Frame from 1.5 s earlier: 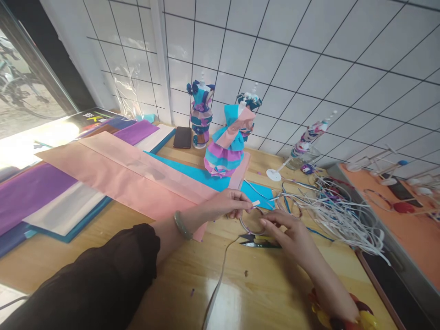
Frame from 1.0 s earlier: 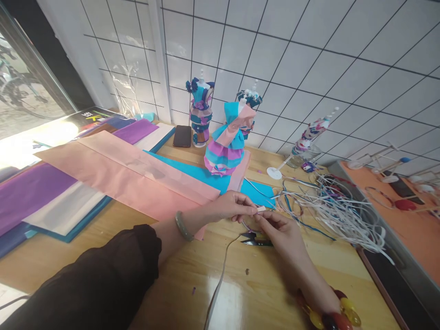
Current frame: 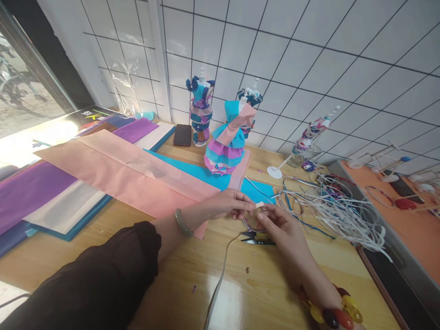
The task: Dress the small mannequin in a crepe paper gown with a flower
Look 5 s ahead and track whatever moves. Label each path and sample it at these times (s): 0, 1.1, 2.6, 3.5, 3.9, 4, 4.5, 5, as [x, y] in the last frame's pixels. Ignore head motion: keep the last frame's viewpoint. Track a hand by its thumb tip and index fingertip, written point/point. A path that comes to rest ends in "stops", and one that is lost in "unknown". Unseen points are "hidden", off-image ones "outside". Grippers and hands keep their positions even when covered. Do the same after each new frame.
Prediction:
small pink and purple crepe paper flower: [259, 205] [251, 218] [260, 214] [256, 208] [257, 206] [257, 206] [258, 204] [257, 210]
left hand: [258, 207]/[255, 210] [257, 204]/[256, 224] [261, 210]/[254, 217] [258, 205]/[254, 209] [258, 205]/[253, 207] [258, 204]/[253, 206] [259, 203]/[253, 205] [260, 211]/[254, 211]
right hand: [259, 215]/[256, 208] [255, 219]/[254, 222] [258, 215]/[256, 215] [261, 211]/[255, 214] [268, 206]/[258, 218] [267, 207]/[258, 218] [266, 207]/[262, 201] [263, 210]/[263, 204]

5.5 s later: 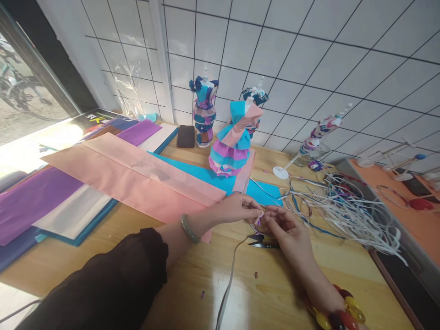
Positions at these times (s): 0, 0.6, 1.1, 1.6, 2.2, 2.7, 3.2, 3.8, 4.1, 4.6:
small pink and purple crepe paper flower: [259, 219] [264, 217] [265, 216] [266, 217] [264, 217] [262, 217] [262, 217] [261, 217] [262, 215] [263, 211]

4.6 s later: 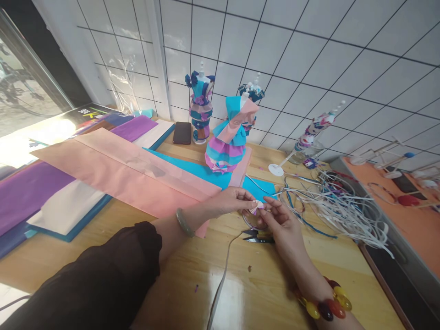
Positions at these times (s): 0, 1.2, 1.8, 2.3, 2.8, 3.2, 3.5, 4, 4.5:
left hand: [261, 205]/[258, 205] [263, 214]/[259, 213] [261, 209]/[258, 210] [262, 210]/[258, 212] [264, 211]/[258, 212] [261, 207]/[257, 207] stops

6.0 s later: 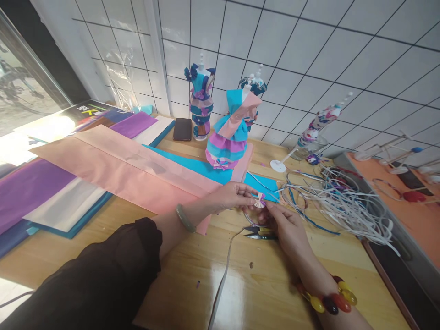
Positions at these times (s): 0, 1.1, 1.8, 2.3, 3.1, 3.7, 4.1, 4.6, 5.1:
small pink and purple crepe paper flower: [260, 201] [257, 202] [258, 206] [258, 207] [257, 209] [258, 206] [260, 202] stops
left hand: [262, 205]/[261, 197] [262, 205]/[261, 201] [262, 211]/[259, 209] [263, 205]/[262, 205] [263, 204]/[260, 208] [262, 201]/[259, 203] [260, 198]/[258, 199] stops
right hand: [267, 204]/[261, 214] [260, 207]/[258, 210] [263, 206]/[259, 206] [263, 206]/[260, 207] [263, 206]/[260, 207] [265, 204]/[261, 204] [266, 204]/[264, 206] stops

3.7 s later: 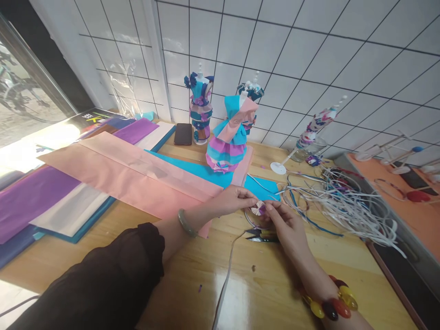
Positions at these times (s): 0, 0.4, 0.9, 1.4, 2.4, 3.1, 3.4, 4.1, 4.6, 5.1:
left hand: [262, 203]/[259, 206] [261, 200]/[258, 202] [263, 205]/[259, 205] [262, 202]/[257, 203] [258, 199]/[255, 201] [262, 201]/[261, 203] [263, 207]/[258, 205] [266, 207]/[259, 206] [264, 212]/[260, 209] [262, 212]/[261, 199]
right hand: [265, 206]/[262, 206] [267, 206]/[265, 209] [262, 209]/[259, 210] [268, 206]/[262, 210] [265, 209]/[262, 217] [266, 207]/[266, 206] [269, 206]/[268, 207] [265, 208]/[267, 201] [261, 208]/[260, 209] [266, 207]/[265, 210]

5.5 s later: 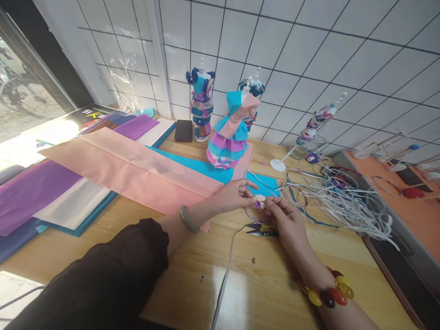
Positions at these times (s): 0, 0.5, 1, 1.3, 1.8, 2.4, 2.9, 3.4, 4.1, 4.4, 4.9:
left hand: [261, 204]/[259, 191] [262, 207]/[260, 193] [264, 208]/[262, 192] [262, 210]/[264, 193] [261, 205]/[264, 192] [259, 207]/[264, 191] [262, 204]/[262, 189] [262, 210]/[263, 192] [261, 202]/[259, 188] [237, 145]/[232, 150] [238, 118]/[229, 97]
right hand: [267, 201]/[264, 202] [264, 202]/[264, 205] [265, 201]/[265, 206] [267, 201]/[266, 204] [265, 202]/[263, 204] [270, 199]/[269, 200] [272, 198]/[267, 201] [259, 206]/[255, 204] [261, 204]/[260, 202] stops

